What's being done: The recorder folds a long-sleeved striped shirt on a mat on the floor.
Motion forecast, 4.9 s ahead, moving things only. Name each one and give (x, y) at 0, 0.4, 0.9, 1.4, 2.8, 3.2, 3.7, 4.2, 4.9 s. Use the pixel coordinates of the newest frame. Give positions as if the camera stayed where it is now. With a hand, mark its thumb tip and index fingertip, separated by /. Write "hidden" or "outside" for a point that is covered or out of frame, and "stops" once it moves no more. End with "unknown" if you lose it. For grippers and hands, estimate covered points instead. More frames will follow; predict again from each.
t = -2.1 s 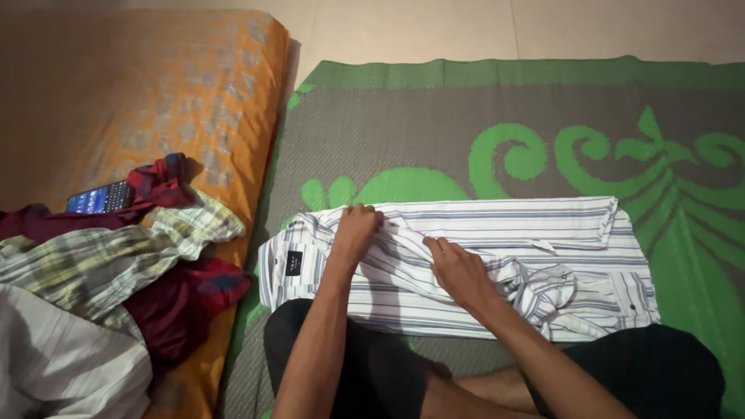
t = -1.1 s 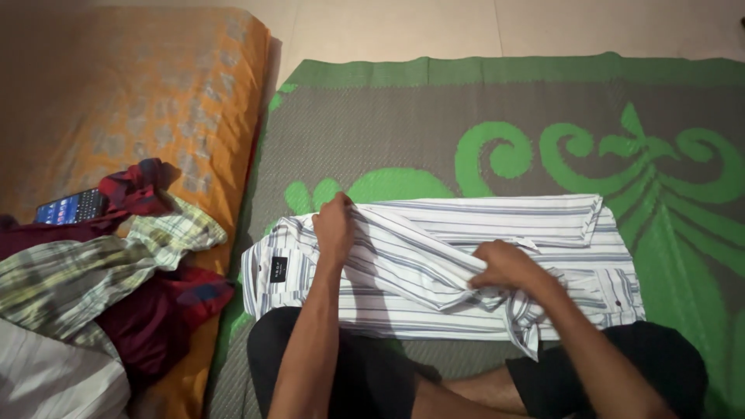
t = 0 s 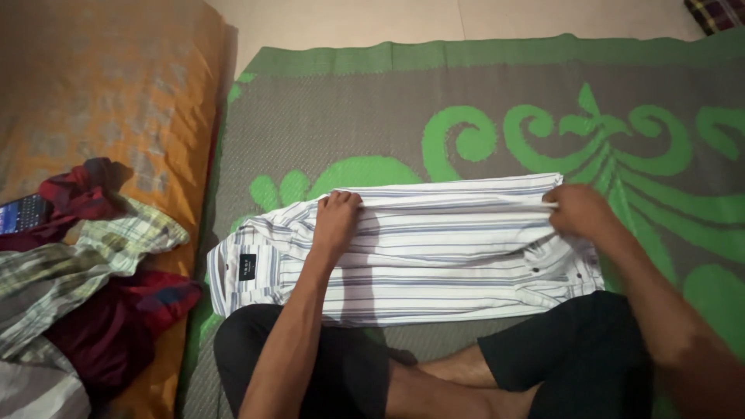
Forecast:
white striped long-sleeved shirt: (410, 254) (414, 250) (411, 252) (405, 256) (416, 255) (419, 254) (410, 260) (425, 254) (433, 256)
left hand: (359, 211)/(359, 206) (352, 214)/(354, 186) (332, 214)/(330, 188) (353, 218)/(362, 188) (340, 221)/(334, 186) (356, 220)/(352, 189) (340, 243)/(344, 209) (303, 220)/(297, 208) (322, 256)/(322, 245)
right hand: (559, 219)/(545, 202) (542, 215)/(546, 200) (578, 208)/(567, 196) (560, 250)/(539, 226) (603, 182)/(606, 183) (609, 213)/(608, 189) (586, 227)/(574, 216) (591, 229)/(581, 211) (430, 259)/(421, 254)

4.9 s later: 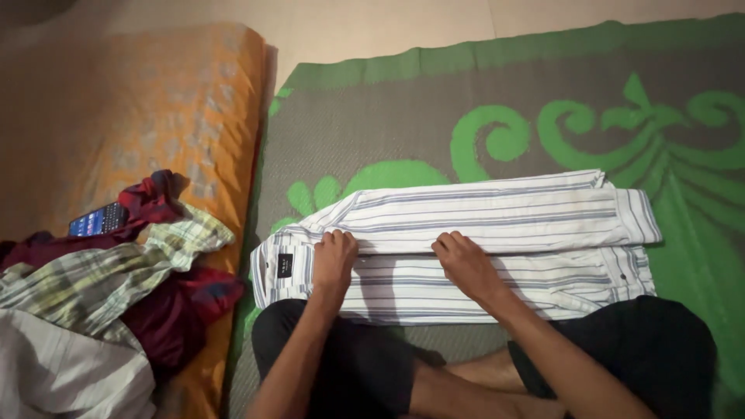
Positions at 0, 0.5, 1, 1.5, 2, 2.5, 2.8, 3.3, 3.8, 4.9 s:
white striped long-sleeved shirt: (452, 253) (449, 247) (449, 251) (441, 250) (439, 251) (431, 251) (429, 248) (430, 247) (426, 247) (423, 250)
left hand: (342, 252)/(342, 242) (379, 249)/(378, 247) (397, 226)/(361, 210) (384, 222)/(364, 209) (398, 212)/(368, 185) (320, 202)/(297, 194) (379, 206)/(369, 185) (401, 217)/(384, 191) stops
right hand: (448, 256)/(438, 251) (438, 244)/(424, 236) (407, 238)/(421, 203) (429, 229)/(449, 196) (431, 230)/(451, 196) (429, 230)/(448, 196) (428, 229)/(447, 196) (427, 225)/(438, 192) (509, 213)/(531, 181) (570, 195)/(599, 176)

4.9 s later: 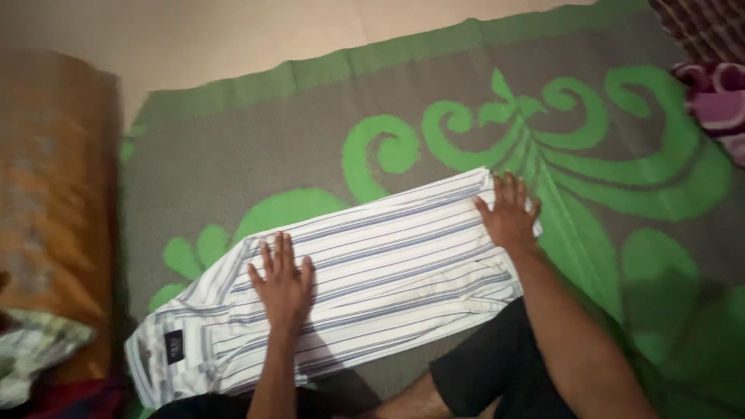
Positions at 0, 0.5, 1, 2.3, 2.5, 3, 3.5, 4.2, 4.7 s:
white striped long-sleeved shirt: (343, 286) (358, 278) (359, 281) (338, 240) (338, 242) (339, 249) (334, 253) (338, 254) (332, 255)
left hand: (306, 259)/(284, 235) (303, 260)/(273, 239) (237, 272)/(189, 297) (298, 203)/(296, 181) (319, 226)/(307, 200) (307, 239)/(270, 217) (313, 239)/(273, 218) (412, 189)/(407, 181) (417, 189)/(407, 164)
right hand: (475, 198)/(498, 174) (428, 230)/(439, 200) (431, 233)/(443, 202) (395, 175)/(386, 164) (402, 212)/(397, 192) (480, 190)/(489, 167) (487, 195)/(526, 182) (468, 201)/(476, 173) (466, 252)/(457, 211)

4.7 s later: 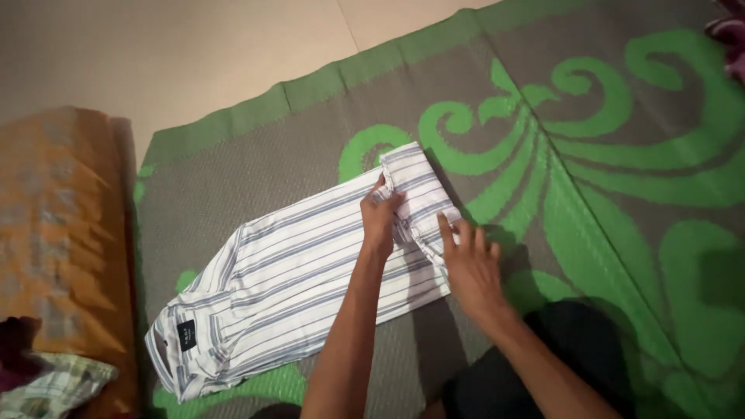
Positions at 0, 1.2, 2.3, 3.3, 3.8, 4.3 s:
white striped long-sleeved shirt: (320, 270) (305, 275) (305, 280) (307, 282) (311, 293) (307, 280)
left hand: (402, 195)/(392, 172) (375, 212)/(351, 188) (410, 185)/(391, 154) (404, 237)/(385, 208) (397, 240)/(381, 211) (397, 229)/(367, 204)
right hand: (455, 254)/(440, 213) (448, 285)/(424, 262) (409, 250)/(429, 217) (448, 247)/(481, 230) (422, 250)/(466, 230) (440, 254)/(478, 234)

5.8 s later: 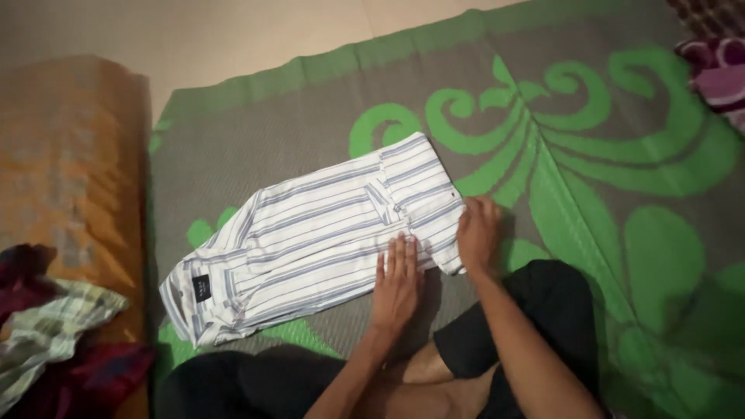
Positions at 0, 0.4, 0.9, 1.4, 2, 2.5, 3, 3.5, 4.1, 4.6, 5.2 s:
left hand: (414, 274)/(408, 240) (434, 254)/(433, 223) (430, 252)/(428, 221) (440, 266)/(447, 239) (447, 255)/(447, 240) (450, 254)/(431, 220) (436, 254)/(422, 218) (442, 254)/(426, 220) (435, 219)/(411, 192) stops
right hand: (466, 217)/(468, 205) (438, 232)/(452, 201) (488, 231)/(493, 220) (457, 250)/(474, 214) (466, 247)/(463, 241) (448, 253)/(473, 224) (429, 234)/(444, 204) (438, 227)/(468, 205) (445, 212)/(460, 191) (411, 176)/(424, 151) (439, 188)/(432, 173)

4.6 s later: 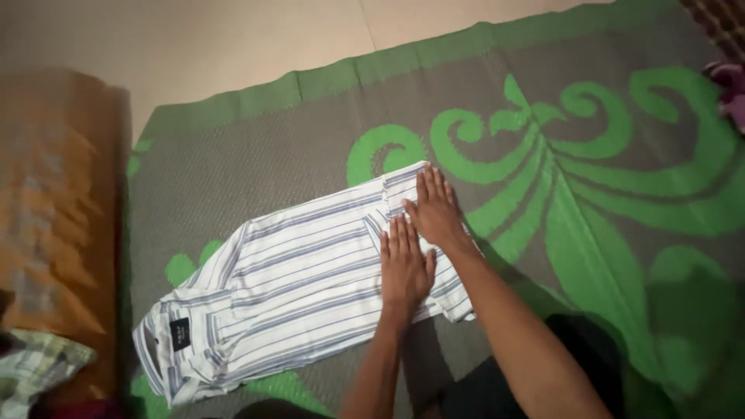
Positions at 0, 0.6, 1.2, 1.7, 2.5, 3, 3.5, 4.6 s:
left hand: (432, 251)/(407, 220) (430, 248)/(406, 218) (429, 217)/(421, 191) (422, 199)/(384, 169) (432, 277)/(424, 242) (431, 282)/(416, 250) (445, 309)/(427, 265) (455, 324)/(419, 271)
right hand: (408, 201)/(423, 173) (439, 217)/(431, 200) (433, 231)/(435, 208) (433, 227)/(436, 205) (435, 254)/(445, 226) (437, 261)/(467, 233) (435, 272)/(474, 245) (472, 268)/(476, 266)

